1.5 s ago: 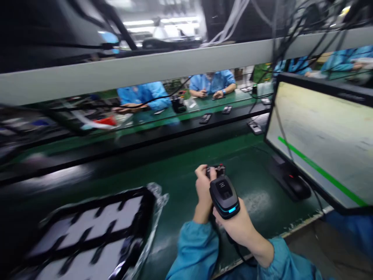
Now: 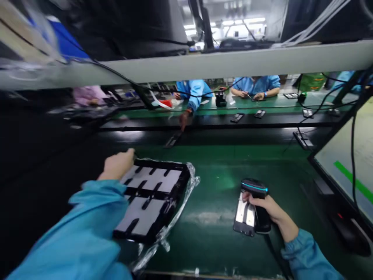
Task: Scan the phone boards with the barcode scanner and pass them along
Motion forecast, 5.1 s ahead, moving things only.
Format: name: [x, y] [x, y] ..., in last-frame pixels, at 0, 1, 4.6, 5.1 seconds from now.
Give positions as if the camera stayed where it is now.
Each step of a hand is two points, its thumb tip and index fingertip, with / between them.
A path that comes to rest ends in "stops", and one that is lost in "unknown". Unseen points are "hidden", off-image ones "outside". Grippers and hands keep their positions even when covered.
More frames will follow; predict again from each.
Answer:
black barcode scanner: [256, 193] [271, 188] hidden outside
open phone with exposed board: [245, 214] [242, 211] hidden [285, 141]
left hand: [143, 153]/[144, 151] [242, 189]/[237, 179] outside unknown
right hand: [253, 198]/[248, 195] [265, 194]/[255, 189] unknown

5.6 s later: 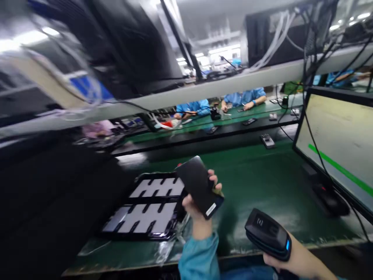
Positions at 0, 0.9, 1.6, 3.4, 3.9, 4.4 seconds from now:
black barcode scanner: [268, 234] [265, 200] [261, 189] [251, 202] [260, 198] [268, 194]
open phone with exposed board: [200, 187] [234, 181] [236, 179] [247, 176] [244, 178] [248, 180]
open phone with exposed board: hidden hidden [241, 194] [274, 203] [274, 203] hidden
left hand: [186, 196]/[198, 175] [235, 176]/[232, 169] [240, 178]/[233, 169] [244, 187]/[239, 178] [249, 182]/[239, 171] [250, 180]/[237, 168]
right hand: [261, 259]/[259, 235] [259, 214]/[265, 210] [251, 195]/[255, 193] [248, 206]/[251, 185] unknown

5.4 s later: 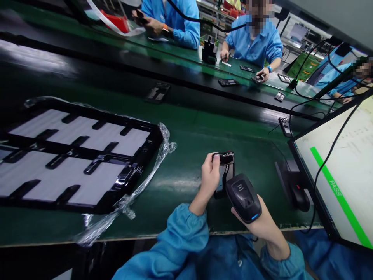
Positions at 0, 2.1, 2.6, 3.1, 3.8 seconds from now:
black barcode scanner: [244, 198] [270, 210] stops
open phone with exposed board: [224, 173] [231, 174] [234, 173] stops
left hand: [218, 155]/[220, 157] [224, 165]/[223, 163] [228, 168]/[227, 166] [230, 170]/[230, 167] [232, 173]/[231, 170]
right hand: [234, 209]/[236, 205] [252, 228]/[255, 225] [255, 232]/[256, 226] unknown

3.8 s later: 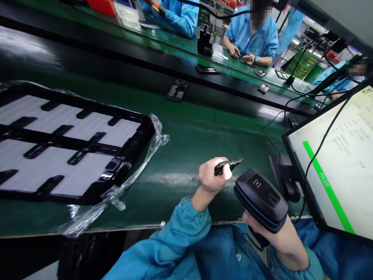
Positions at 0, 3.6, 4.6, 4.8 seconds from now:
black barcode scanner: [261, 201] hidden [254, 189] [255, 190]
left hand: [226, 164]/[225, 161] [221, 158]/[220, 154] [221, 156]/[219, 153] [220, 154]/[218, 151]

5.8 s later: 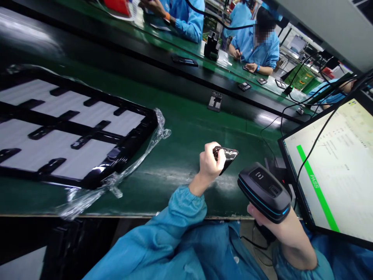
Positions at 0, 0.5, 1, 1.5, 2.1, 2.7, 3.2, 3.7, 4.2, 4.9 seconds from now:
black barcode scanner: [264, 193] [249, 180] [247, 175] [254, 152] [244, 147] [246, 147] [239, 146] [237, 145] [240, 144] [242, 142]
open phone with exposed board: [226, 159] [227, 155] [227, 154] [216, 165] stops
left hand: [220, 150]/[219, 146] [223, 152]/[221, 148] [222, 151]/[221, 148] [225, 144]/[225, 146] stops
right hand: [248, 210]/[253, 208] [236, 194]/[242, 193] [233, 190]/[238, 192] [248, 169]/[246, 162] [243, 162]/[241, 156] [245, 162]/[243, 155] [239, 160]/[236, 155] [237, 159]/[235, 155] [241, 157]/[237, 154] [247, 154]/[243, 152]

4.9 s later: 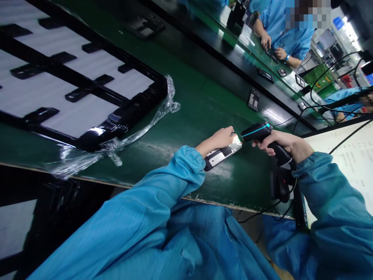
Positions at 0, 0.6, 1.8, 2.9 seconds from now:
black barcode scanner: [259, 135] [263, 132] [262, 157] [259, 144]
left hand: [235, 135]/[234, 136] [235, 135]/[234, 137] [236, 150]/[235, 143] [235, 157]/[234, 142]
right hand: [262, 148]/[257, 145] [262, 150]/[259, 146] [256, 163]/[263, 161] [255, 154]/[261, 157]

